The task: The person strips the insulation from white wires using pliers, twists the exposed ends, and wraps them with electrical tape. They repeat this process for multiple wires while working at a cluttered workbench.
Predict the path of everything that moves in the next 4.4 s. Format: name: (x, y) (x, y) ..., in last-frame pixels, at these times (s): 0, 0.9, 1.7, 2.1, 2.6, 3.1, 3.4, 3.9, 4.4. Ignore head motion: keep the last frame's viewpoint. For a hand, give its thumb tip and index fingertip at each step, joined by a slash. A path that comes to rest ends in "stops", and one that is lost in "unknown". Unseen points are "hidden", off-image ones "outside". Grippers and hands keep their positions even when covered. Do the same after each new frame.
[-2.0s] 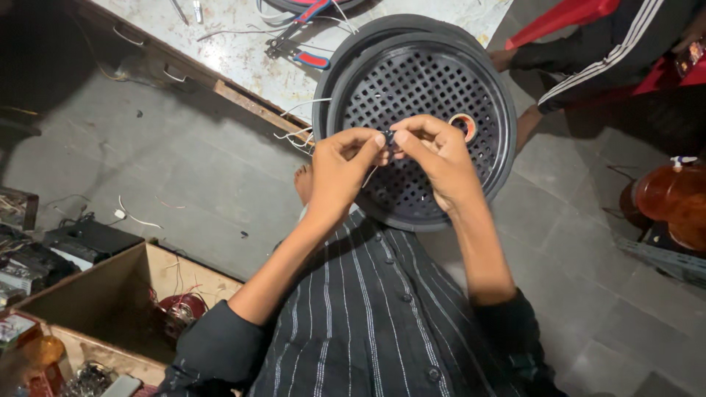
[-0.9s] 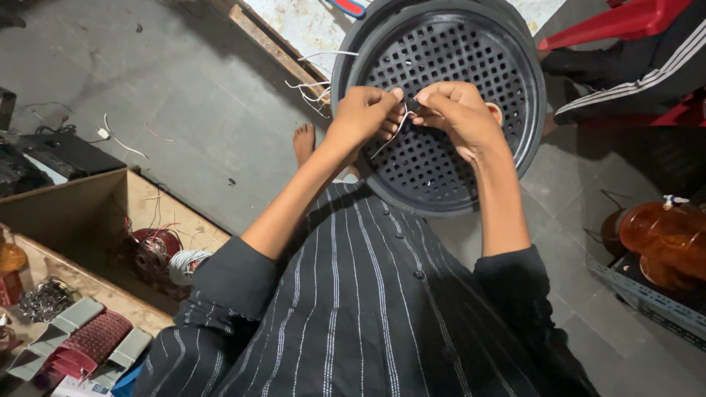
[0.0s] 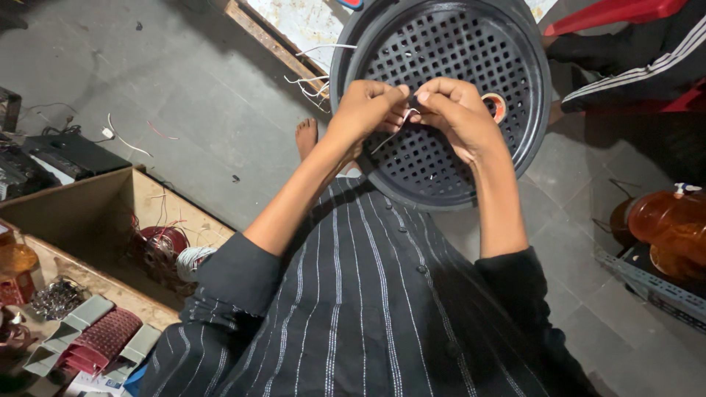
short white spliced wire: (398, 127) (410, 111) (413, 113) (411, 114) (421, 117) (424, 118) (423, 124) (414, 127) (408, 133)
piece of black electrical tape: (414, 100) hidden hidden (448, 104) (434, 108) (433, 108) (431, 111) stops
left hand: (405, 90)/(406, 107) (406, 100)/(402, 108) (409, 121)/(410, 116) (407, 116)/(412, 112) (414, 122)/(416, 118) (416, 120)/(416, 117) (415, 118)/(415, 114) stops
right hand: (423, 93)/(418, 96) (422, 113)/(443, 81) (419, 119)/(460, 99) (443, 113)/(452, 104) (437, 111)/(432, 111) (433, 112)/(433, 109) (429, 114)/(430, 110) (423, 115)/(426, 111) (424, 116)/(424, 111)

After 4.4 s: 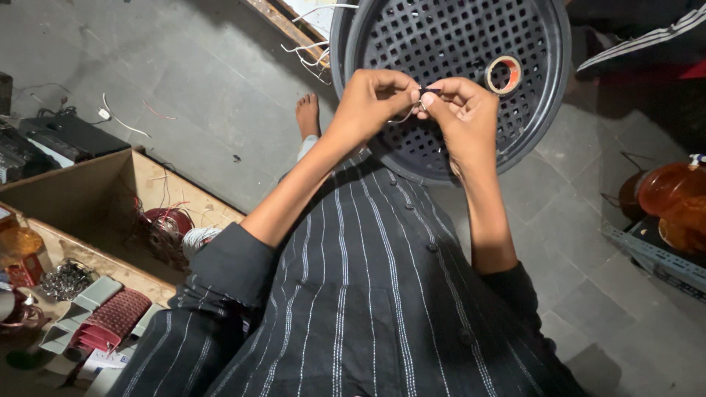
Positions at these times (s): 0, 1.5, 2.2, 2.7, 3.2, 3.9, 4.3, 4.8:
short white spliced wire: (409, 114) (427, 101) (420, 114) (423, 112) (423, 110) (425, 102) (436, 103) (439, 104)
piece of black electrical tape: (429, 90) (427, 87) (426, 95) (433, 89) (434, 83) (442, 78) (443, 88) hidden
left hand: (416, 93)/(418, 95) (420, 97)/(417, 80) (422, 86)/(429, 81) (425, 97)/(427, 97) (426, 91)/(428, 92) (419, 68)/(435, 85) (434, 94)/(436, 96) (435, 93)/(436, 95)
right hand: (427, 95)/(427, 89) (436, 95)/(434, 95) (431, 99)/(428, 104) (435, 94)/(435, 100) (438, 91)/(443, 90) (442, 89)/(445, 82) (450, 93)/(448, 89) (450, 93)/(449, 89)

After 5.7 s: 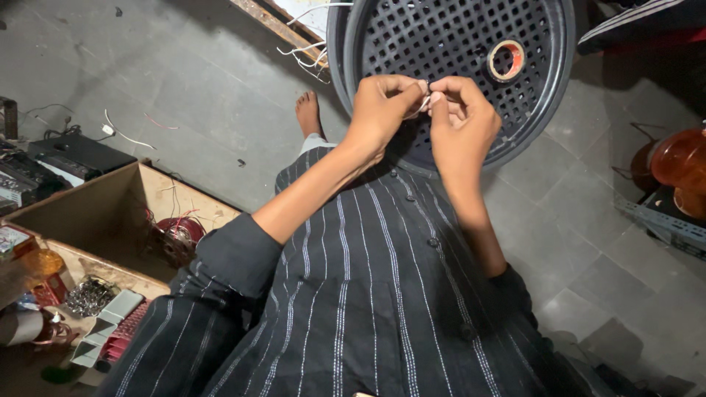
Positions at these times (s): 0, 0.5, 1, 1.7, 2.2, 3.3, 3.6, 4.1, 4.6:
left hand: (422, 83)/(428, 94) (422, 92)/(423, 91) (423, 95)/(423, 92) (422, 99)/(426, 98) (412, 84)/(426, 90) (426, 81)/(429, 92) (422, 77)/(426, 75) (435, 76)/(432, 72) (433, 67)/(431, 73)
right hand: (439, 92)/(434, 86) (434, 93)/(431, 89) (432, 93)/(426, 96) (434, 91)/(433, 92) (438, 91)/(434, 81) (442, 82)/(446, 75) (444, 79)/(448, 74) (443, 74)/(443, 72) (446, 72)/(439, 72)

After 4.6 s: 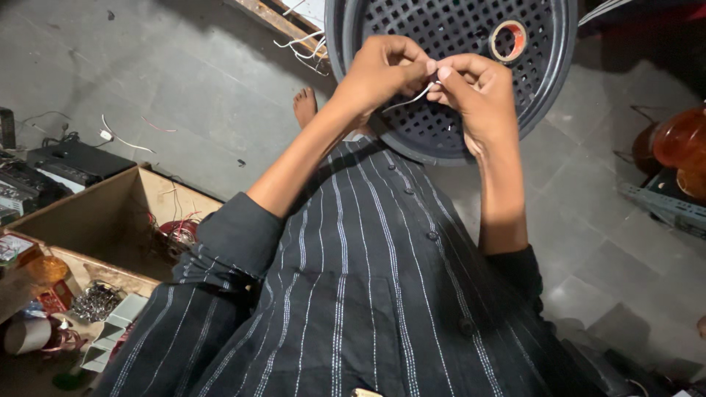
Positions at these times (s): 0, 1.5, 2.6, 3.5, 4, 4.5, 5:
short white spliced wire: (418, 96) (434, 87) (428, 97) (424, 93) (418, 98) (424, 102) (434, 98)
left hand: (430, 63)/(428, 69) (426, 78)/(425, 80) (427, 76)/(425, 77) (431, 70)/(433, 72) (433, 70)/(434, 72) (436, 86)/(435, 86) (438, 88)/(450, 77)
right hand: (443, 68)/(436, 68) (442, 76)/(451, 67) (443, 77)/(440, 81) (450, 74)/(445, 65) (446, 76)/(474, 56) (450, 78)/(474, 59) (471, 80)/(491, 65)

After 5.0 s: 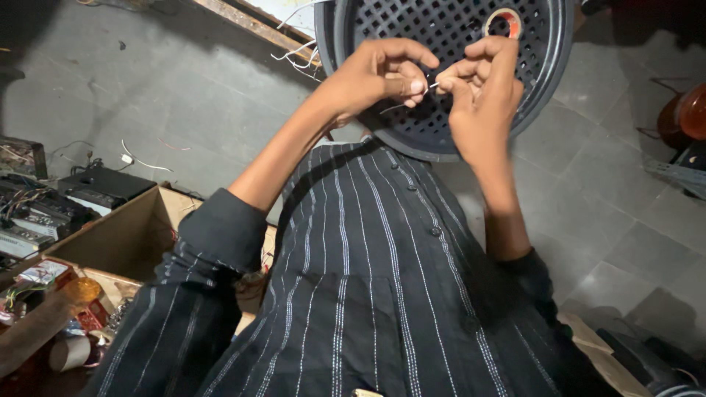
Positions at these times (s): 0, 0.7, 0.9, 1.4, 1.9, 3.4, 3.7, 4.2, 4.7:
short white spliced wire: (422, 94) (420, 99) (422, 98) (422, 86) (424, 79) (369, 67) stops
left hand: (423, 85)/(434, 71) (426, 86)/(434, 88) (426, 84)/(428, 85) (422, 66)/(424, 70) (421, 71)/(420, 79) outside outside outside outside
right hand: (456, 73)/(473, 56) (451, 76)/(469, 63) (447, 76)/(468, 60) (445, 68)/(472, 47) (475, 56)/(476, 42) outside outside outside outside

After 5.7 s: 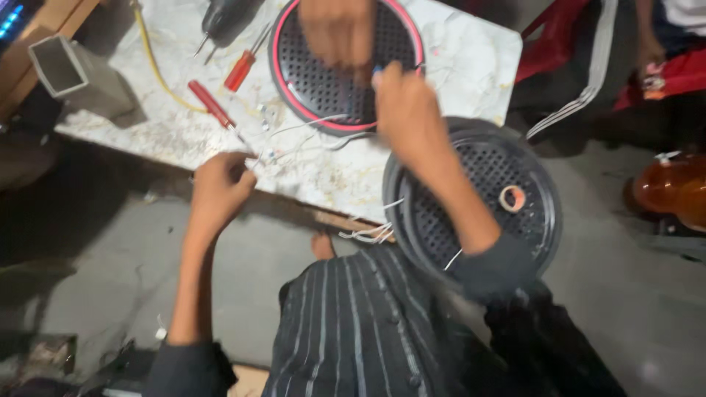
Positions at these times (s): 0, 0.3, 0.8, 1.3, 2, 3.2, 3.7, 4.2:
red and blue handled pliers: (368, 90) (414, 153) (440, 210) (490, 281) (495, 239) (449, 256) (472, 263) (474, 268)
longer white wire: hidden hidden (423, 165) (476, 192) (498, 235) (422, 302) (431, 301) (459, 273)
left hand: (254, 174)/(255, 157) (275, 161)/(283, 154) (396, 199)/(402, 195) (457, 240)/(461, 236) (480, 293)/(483, 290) (432, 259)/(433, 259) (440, 268)/(442, 271) (455, 269)/(453, 267)
right hand: (380, 81)/(391, 88) (467, 171)/(459, 190) (485, 243)/(466, 234) (500, 296)/(472, 256) (503, 237)/(495, 236) (435, 272)/(443, 263) (449, 273)/(470, 263) (462, 272)/(484, 264)

